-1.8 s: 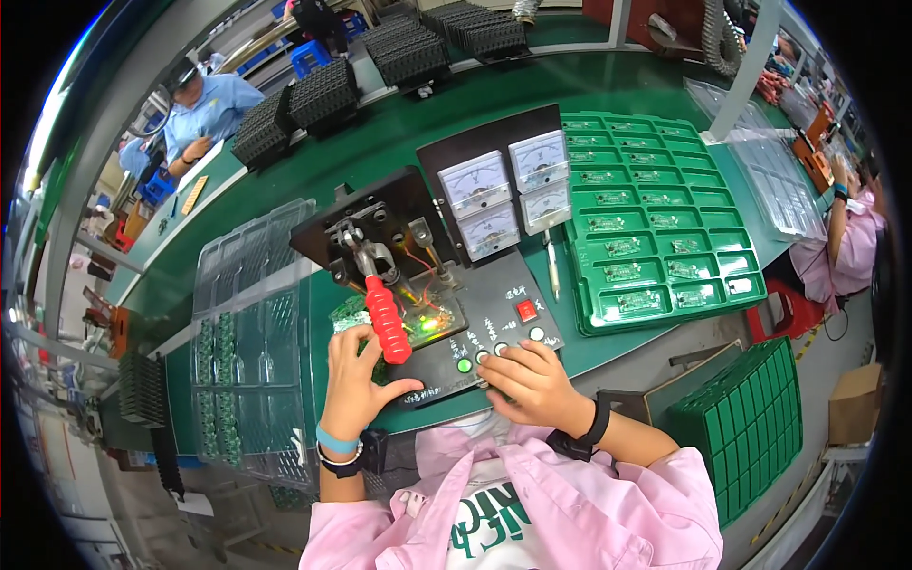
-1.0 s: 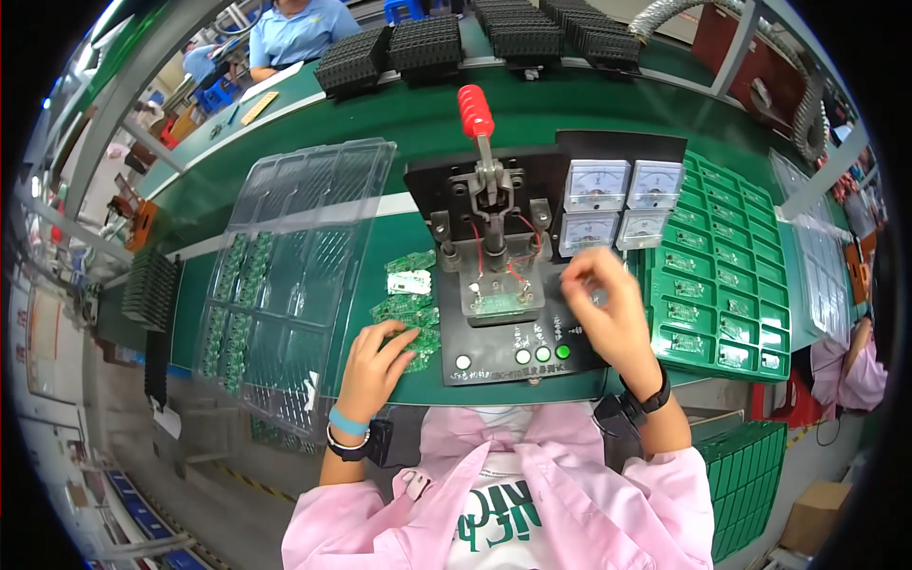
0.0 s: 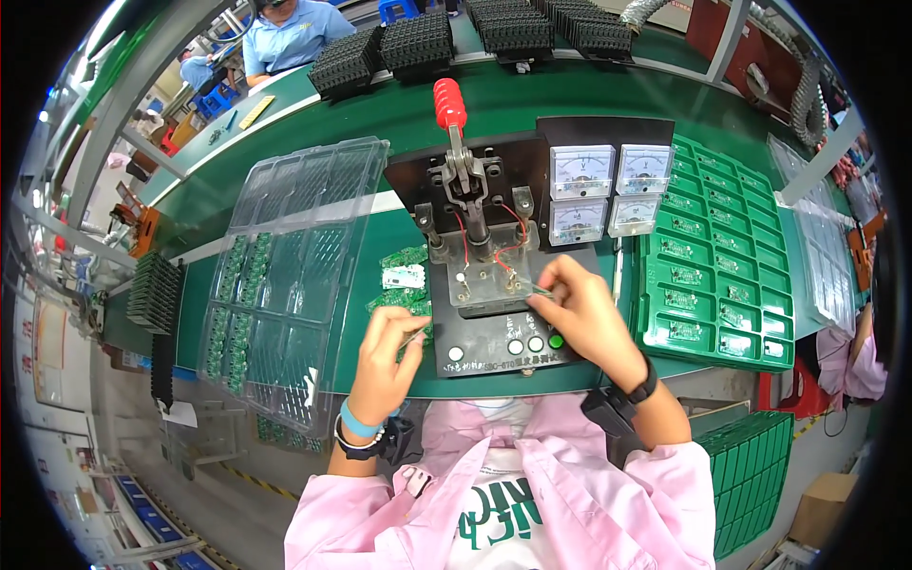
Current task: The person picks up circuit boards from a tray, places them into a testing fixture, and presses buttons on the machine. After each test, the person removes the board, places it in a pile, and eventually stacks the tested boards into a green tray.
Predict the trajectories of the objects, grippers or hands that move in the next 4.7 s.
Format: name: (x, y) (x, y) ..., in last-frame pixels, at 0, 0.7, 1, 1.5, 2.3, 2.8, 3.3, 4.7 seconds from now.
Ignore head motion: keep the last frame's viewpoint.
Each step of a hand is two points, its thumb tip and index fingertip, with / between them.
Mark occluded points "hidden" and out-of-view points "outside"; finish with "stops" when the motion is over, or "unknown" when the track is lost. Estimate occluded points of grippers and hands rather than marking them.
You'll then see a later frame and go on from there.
red-handled clamp lever: (449, 105) (449, 105) (449, 105) (439, 255) (485, 283) (485, 283) (487, 287) (449, 106)
small green circuit board: (530, 285) (763, 318) (757, 333) hidden hidden hidden hidden hidden
small green circuit board: (420, 333) (480, 295) (490, 294) (490, 294) (490, 294) (490, 294) hidden (590, 284)
left hand: (414, 335)/(419, 317) (504, 341)/(500, 307) (500, 306)/(477, 228) (503, 381)/(491, 352) (482, 374)/(440, 337) (478, 375)/(458, 348) (477, 376)/(459, 351) (476, 327)/(490, 303)
right hand: (533, 305)/(546, 289) (776, 319)/(779, 309) (757, 320)/(764, 309) (748, 324)/(756, 316) (547, 387)/(545, 372) (530, 384)/(525, 355) (471, 373)/(465, 326) (598, 297)/(611, 284)

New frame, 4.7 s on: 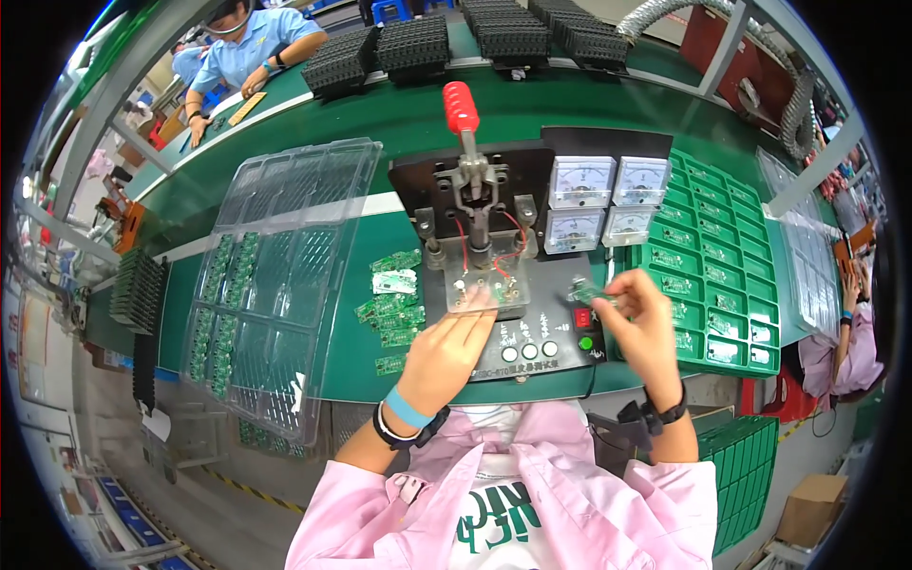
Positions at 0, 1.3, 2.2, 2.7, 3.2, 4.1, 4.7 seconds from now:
red-handled clamp lever: (459, 108) (468, 279) (505, 254) (518, 266) (467, 104) stops
small green circuit board: (484, 298) hidden (488, 303) (488, 303) (488, 303) (499, 310) (766, 297)
small green circuit board: (390, 365) (390, 365) (390, 365) (390, 365) (406, 358) (470, 322) (495, 295)
left hand: (475, 332)/(490, 308) (506, 335)/(528, 311) (452, 347)/(434, 317) (457, 348)/(452, 333) (409, 361)/(404, 344) (459, 345)/(471, 320) (512, 347)/(509, 308)
right hand: (597, 305)/(610, 293) (708, 315)/(716, 296) (530, 376)/(525, 349) (492, 336)/(470, 310) (584, 255)/(573, 238) (514, 299)/(528, 287) (772, 311)/(780, 306)

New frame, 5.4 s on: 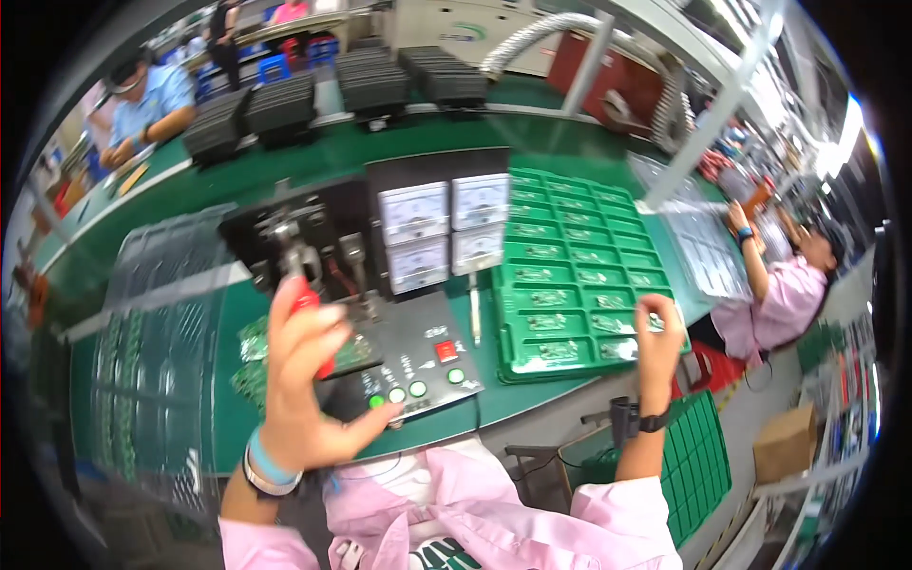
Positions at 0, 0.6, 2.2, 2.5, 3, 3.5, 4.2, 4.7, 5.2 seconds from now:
red-handled clamp lever: (309, 316) (277, 149) (277, 149) (277, 149) (277, 149) (277, 149) (277, 149) (277, 149) (246, 194)
small green circuit board: (351, 351) (351, 351) (351, 351) (343, 354) (467, 336) (618, 291) hidden hidden hidden
small green circuit board: hidden hidden (268, 382) (259, 384) (353, 354) (343, 345) (318, 349) (321, 347) (342, 355)
left hand: (388, 398)/(340, 318) (362, 428)/(305, 378) (266, 399)/(262, 384) (260, 398)/(257, 383) (345, 385)/(357, 358) (361, 396)/(364, 355) (363, 410)/(348, 351) (394, 426)/(357, 353) (343, 284)/(280, 173)
right hand: (640, 309)/(645, 301) (433, 431)/(433, 416) (400, 332)/(394, 314) (364, 351)/(375, 333) (483, 351)/(490, 336) (632, 296)/(634, 285) (675, 285)/(686, 279) (651, 315)/(673, 316) (624, 301)/(644, 268)

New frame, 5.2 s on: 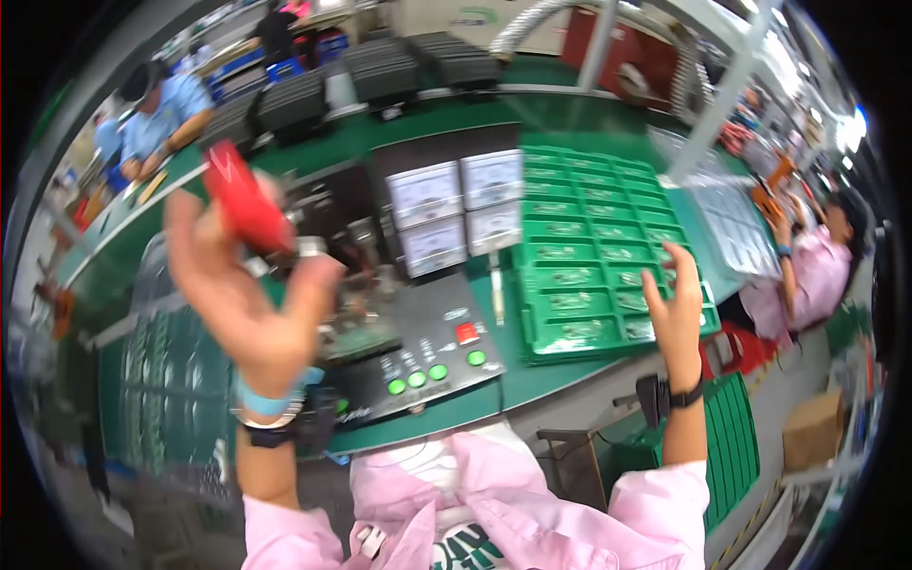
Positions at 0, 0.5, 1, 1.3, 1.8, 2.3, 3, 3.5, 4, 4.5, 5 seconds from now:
red-handled clamp lever: (245, 197) (355, 307) (355, 307) (330, 298) (275, 152) (275, 152) (275, 152) (275, 152) (324, 311) stops
small green circuit board: (359, 339) (359, 339) (359, 339) (359, 339) (359, 339) (362, 343) (601, 249) (660, 217) hidden hidden hidden
small green circuit board: hidden hidden hidden hidden (306, 378) (312, 363) (366, 336) (355, 339) (359, 339) stops
left hand: (343, 272)/(271, 174) (334, 401)/(320, 355) (349, 401)/(338, 333) (345, 403)/(328, 339) (309, 393)/(298, 371) (306, 390)/(305, 365) (397, 394)/(377, 344) (401, 420)/(369, 357) (340, 335)/(356, 309) (333, 399)/(324, 366) (348, 408)/(324, 344)
right hand: (646, 277)/(664, 241) (444, 415)/(438, 379) (439, 414)/(422, 393) (331, 364)/(291, 357) (422, 294)/(418, 283) (388, 340)/(390, 311) (615, 256)/(619, 245) (667, 204)/(667, 201) (576, 261)/(574, 249) (440, 414)/(431, 391) (432, 413)/(413, 387)

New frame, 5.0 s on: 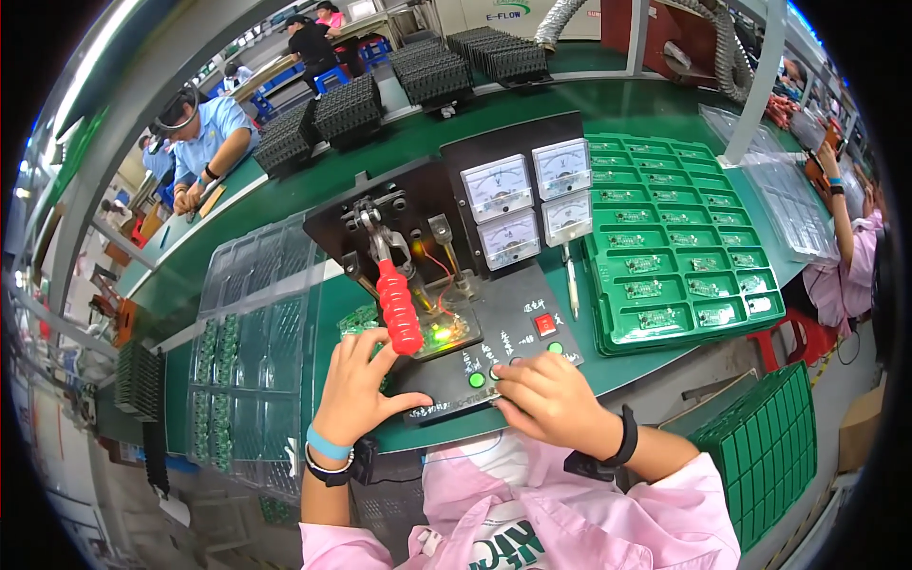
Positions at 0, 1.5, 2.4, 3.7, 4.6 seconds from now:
red-handled clamp lever: (398, 309) (398, 309) (376, 313) (412, 299) (343, 158)
small green circuit board: (439, 335) (598, 267) hidden hidden hidden
left hand: (425, 402)/(401, 341) (456, 370)/(448, 341) (456, 374)/(416, 307) (430, 410)/(406, 333) (351, 377)/(347, 353)
right hand: (508, 405)/(490, 380) (607, 277)/(616, 263) (670, 201)/(665, 186) (443, 355)/(422, 299) (459, 329)/(463, 309)

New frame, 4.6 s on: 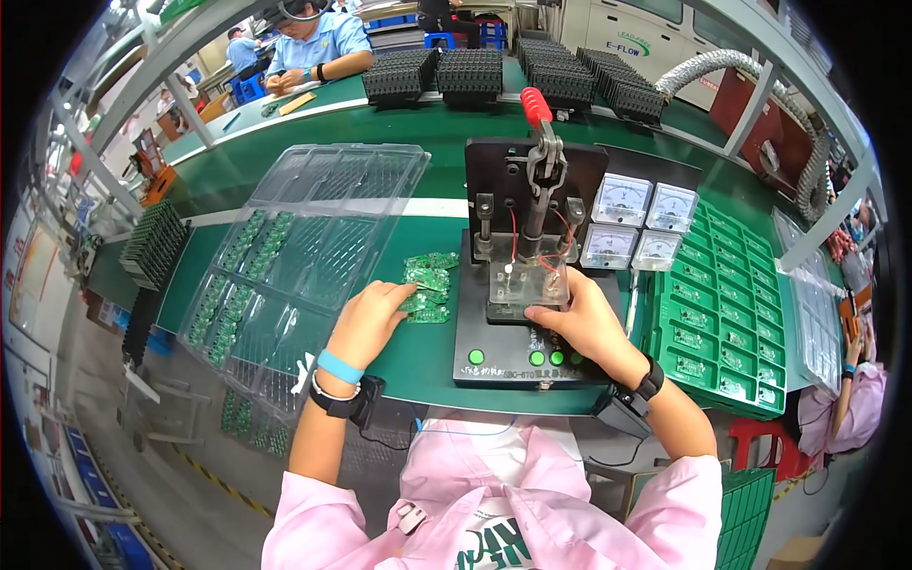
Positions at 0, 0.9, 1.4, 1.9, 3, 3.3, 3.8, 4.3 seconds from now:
red-handled clamp lever: (536, 108) (536, 108) (536, 108) (536, 108) (536, 108) (540, 265) (493, 97) (493, 97)
small green circuit board: (519, 311) (739, 281) (760, 279) hidden hidden hidden hidden hidden
small green circuit board: (415, 301) (512, 303) (525, 304) stops
left hand: (403, 314)/(410, 289) (518, 374)/(524, 324) (556, 204)/(516, 112) (472, 385)/(454, 324) (481, 393)/(474, 356) (486, 389)/(479, 355) (478, 389)/(473, 356) (462, 372)/(459, 332)
right hand: (533, 308)/(543, 292) (751, 288)/(757, 280) (773, 267)/(774, 264) (753, 267)/(764, 272) (543, 407)/(549, 371) (521, 343)/(515, 303) (516, 378)/(497, 360) (674, 308)/(697, 278)

